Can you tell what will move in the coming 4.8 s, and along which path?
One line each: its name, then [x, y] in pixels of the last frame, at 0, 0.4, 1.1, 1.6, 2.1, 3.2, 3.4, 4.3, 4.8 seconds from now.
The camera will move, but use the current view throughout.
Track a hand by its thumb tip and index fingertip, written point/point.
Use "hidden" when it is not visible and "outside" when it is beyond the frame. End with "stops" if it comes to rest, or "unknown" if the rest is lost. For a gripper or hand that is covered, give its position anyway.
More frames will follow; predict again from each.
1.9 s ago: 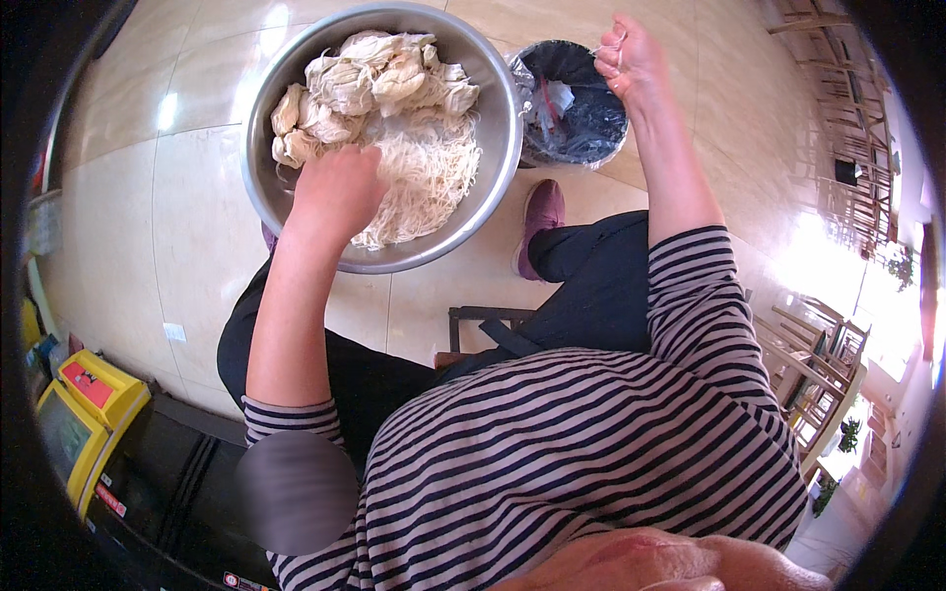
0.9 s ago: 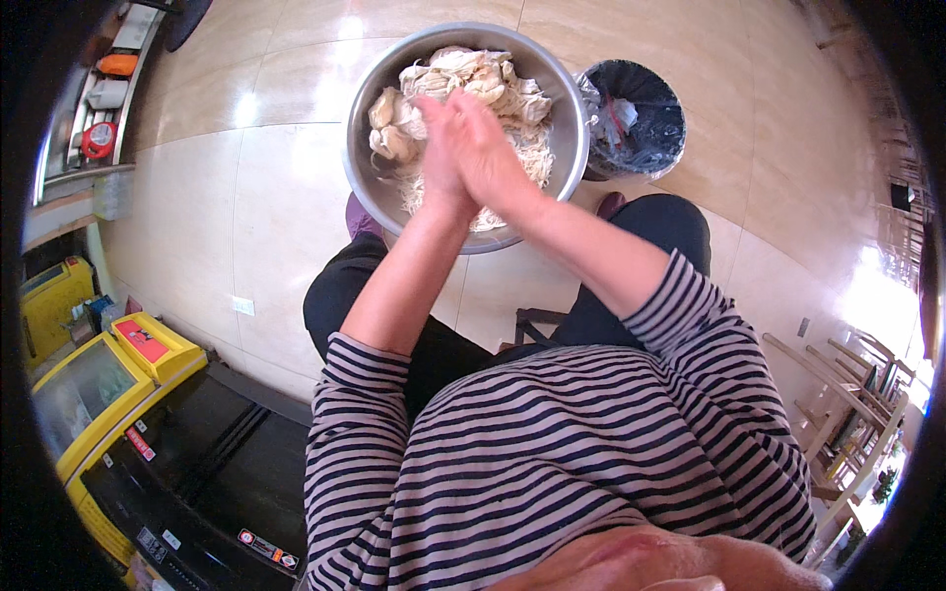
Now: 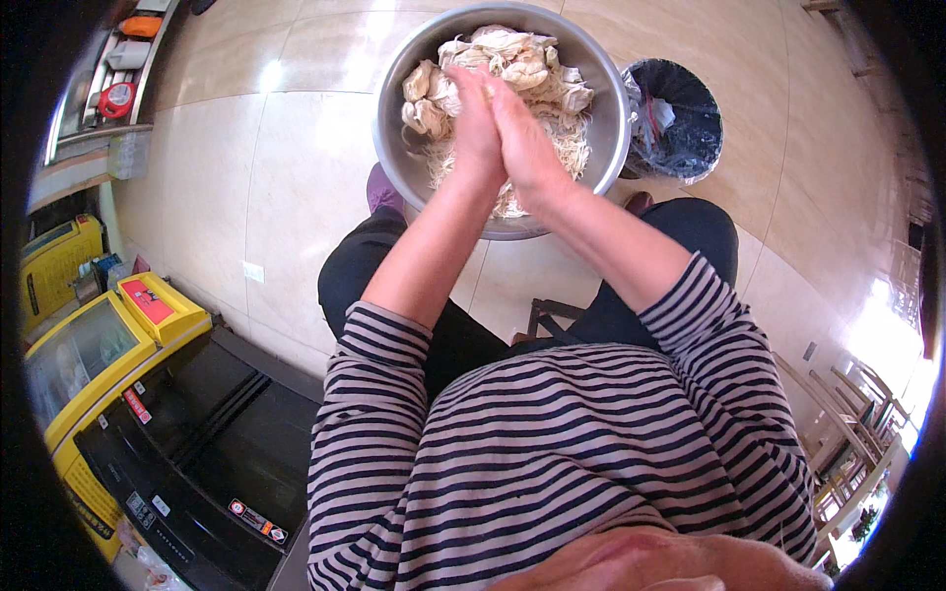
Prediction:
cooked chicken piece: [489, 95] [503, 92] [484, 95] [516, 85] [528, 102] [522, 114] [516, 107] [536, 111] [547, 114]
left hand: [458, 78]/[506, 86] [479, 73]/[512, 91] [440, 70]/[494, 65] [417, 69]/[515, 48] [470, 75]/[527, 92] [485, 95]/[507, 87] [498, 99]/[513, 86] [499, 73]/[519, 69] [540, 120]/[532, 91]
right hand: [510, 75]/[490, 69] [513, 78]/[491, 78] [504, 68]/[475, 70] [567, 42]/[496, 52] [565, 58]/[505, 81] [518, 109]/[515, 88] [516, 105]/[509, 81] [520, 81]/[494, 77] [561, 70]/[515, 74]

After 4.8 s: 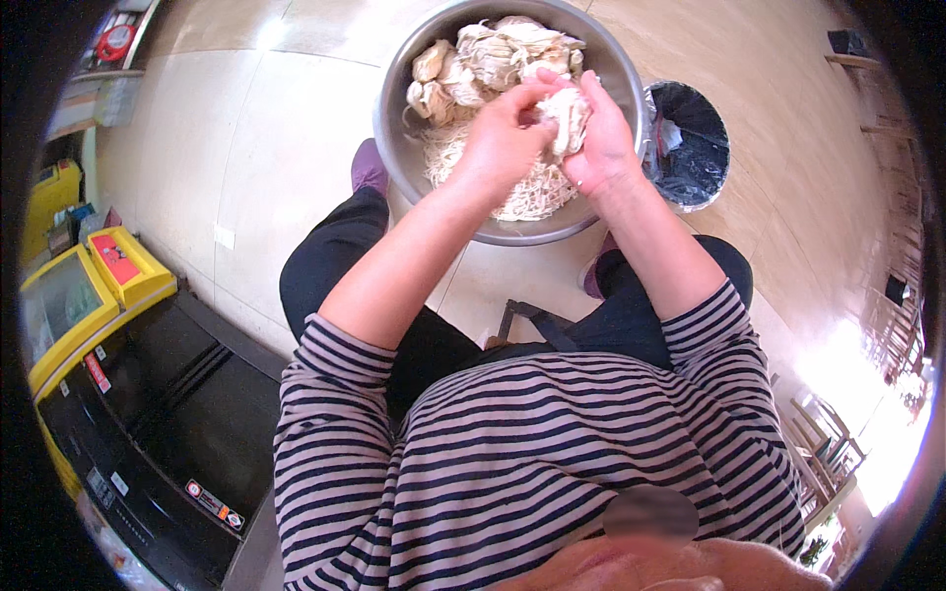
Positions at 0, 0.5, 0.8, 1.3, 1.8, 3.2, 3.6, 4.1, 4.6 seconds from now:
cooked chicken piece: [565, 120] [548, 134] [558, 125] [569, 120] [566, 124] [572, 130] [577, 127] [572, 132] [582, 124]
left hand: [557, 125]/[553, 93] [522, 116]/[520, 103] [529, 117]/[525, 106] [530, 126]/[531, 125] [524, 127]/[524, 120] [536, 120]/[532, 125] [528, 117]/[524, 122] [538, 124]/[532, 128] [527, 113]/[522, 121]
right hand: [588, 77]/[538, 72] [536, 107]/[525, 99] [536, 115]/[533, 106] [544, 121]/[543, 116] [544, 128]/[542, 123] [547, 124]/[543, 118] [555, 121]/[549, 123] [549, 126]/[544, 129] [556, 116]/[553, 118]

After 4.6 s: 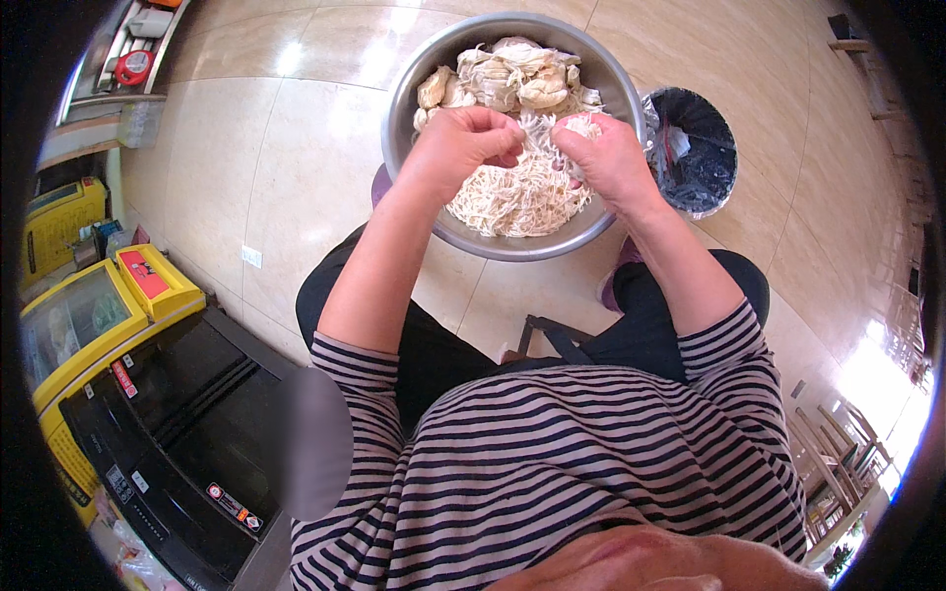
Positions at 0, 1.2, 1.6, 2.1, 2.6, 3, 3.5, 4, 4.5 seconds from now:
cooked chicken piece: [578, 139] [580, 139] [574, 141] [566, 145] [564, 148] [568, 144] [559, 155] [562, 147] [560, 144]
left hand: [522, 132]/[519, 140] [522, 138]/[518, 145] [521, 136]/[519, 144] [529, 145]/[527, 144] [526, 146]/[525, 148] [519, 152]/[521, 148] [535, 150]/[526, 151] [524, 137]/[525, 139] [525, 140]/[521, 145]
right hand: [551, 133]/[550, 135] [553, 139]/[553, 137] [546, 140]/[544, 137] [541, 144]/[540, 142] [540, 147]/[539, 150] [543, 148]/[540, 143] [561, 110]/[538, 129] [539, 139]/[537, 132] [541, 144]/[538, 138]

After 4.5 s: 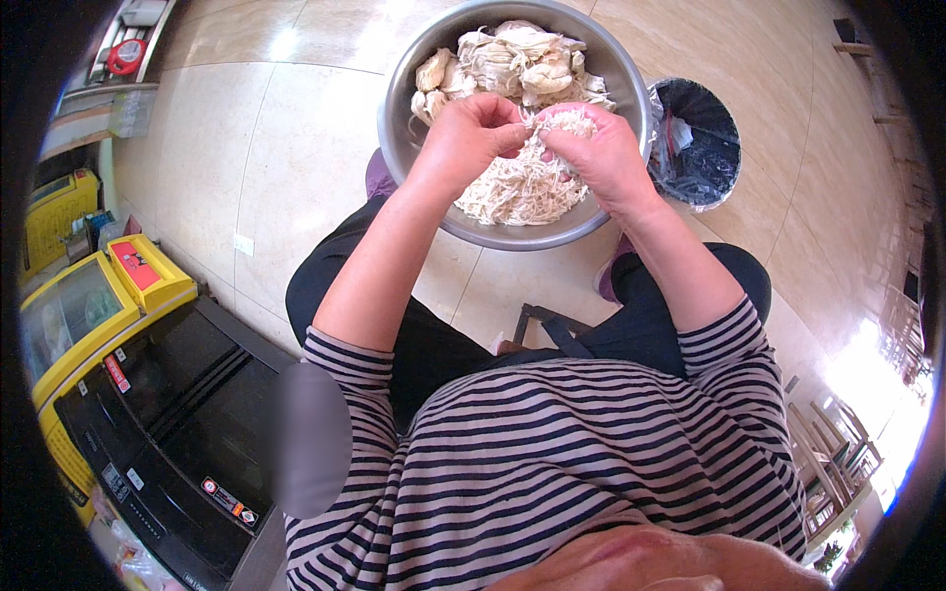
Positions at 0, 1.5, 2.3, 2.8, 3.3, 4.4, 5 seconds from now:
left hand: [528, 126]/[523, 131] [529, 127]/[526, 129] [526, 136]/[526, 102] [531, 132]/[527, 117] stops

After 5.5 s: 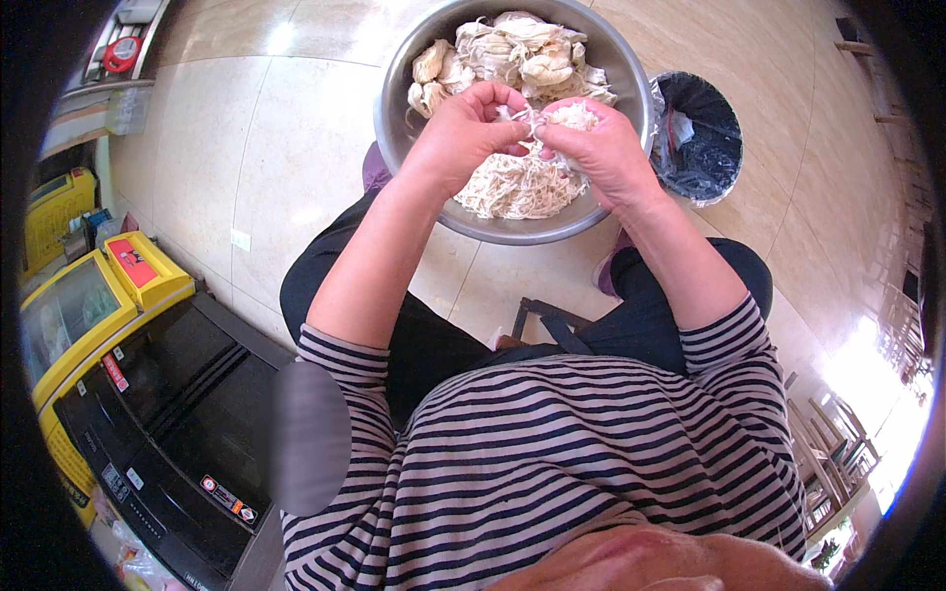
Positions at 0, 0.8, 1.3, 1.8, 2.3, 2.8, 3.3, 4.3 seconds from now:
left hand: [528, 124]/[524, 106] [520, 137]/[511, 121] [522, 138]/[512, 122] [512, 143]/[508, 127] [530, 137]/[533, 127] [526, 118]/[523, 108] [530, 123]/[522, 105] [530, 127]/[526, 138]
right hand: [544, 128]/[541, 116] [535, 142]/[534, 146] [534, 139]/[534, 138] [537, 143]/[537, 137] [544, 150]/[529, 108] [546, 131]/[542, 112] [548, 126]/[546, 116] [543, 127]/[537, 122]

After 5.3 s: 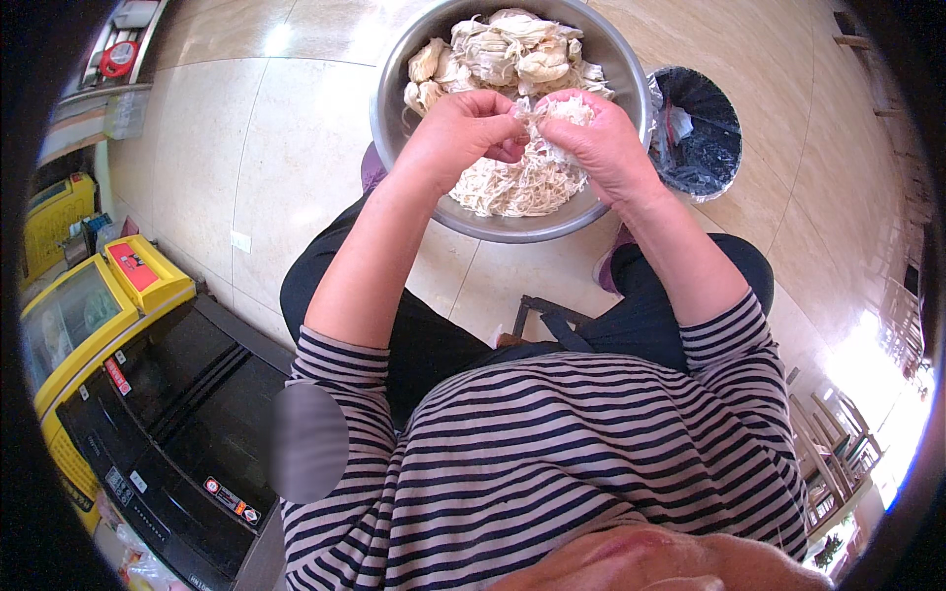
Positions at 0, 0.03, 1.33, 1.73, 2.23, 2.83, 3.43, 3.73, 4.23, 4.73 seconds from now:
cooked chicken piece: [563, 123] [566, 123] [560, 127] [557, 127] [561, 127] [556, 132] [559, 132] [566, 130] [567, 134] [558, 141]
left hand: [524, 121]/[526, 125] [522, 120]/[526, 123] [515, 117]/[508, 108] [521, 119]/[509, 107] [510, 108]/[497, 99] [524, 121]/[506, 105] [524, 132]/[507, 114] [520, 128]/[501, 114] [502, 153]/[504, 144] [539, 133]/[529, 130]
right hand: [543, 122]/[539, 107] [543, 122]/[539, 107] [540, 124]/[538, 125] [535, 126]/[532, 122] [537, 131]/[535, 126] [531, 135]/[531, 130] [534, 133]/[536, 130] [545, 122]/[541, 119] [545, 114]/[545, 117] [564, 85]/[538, 106]

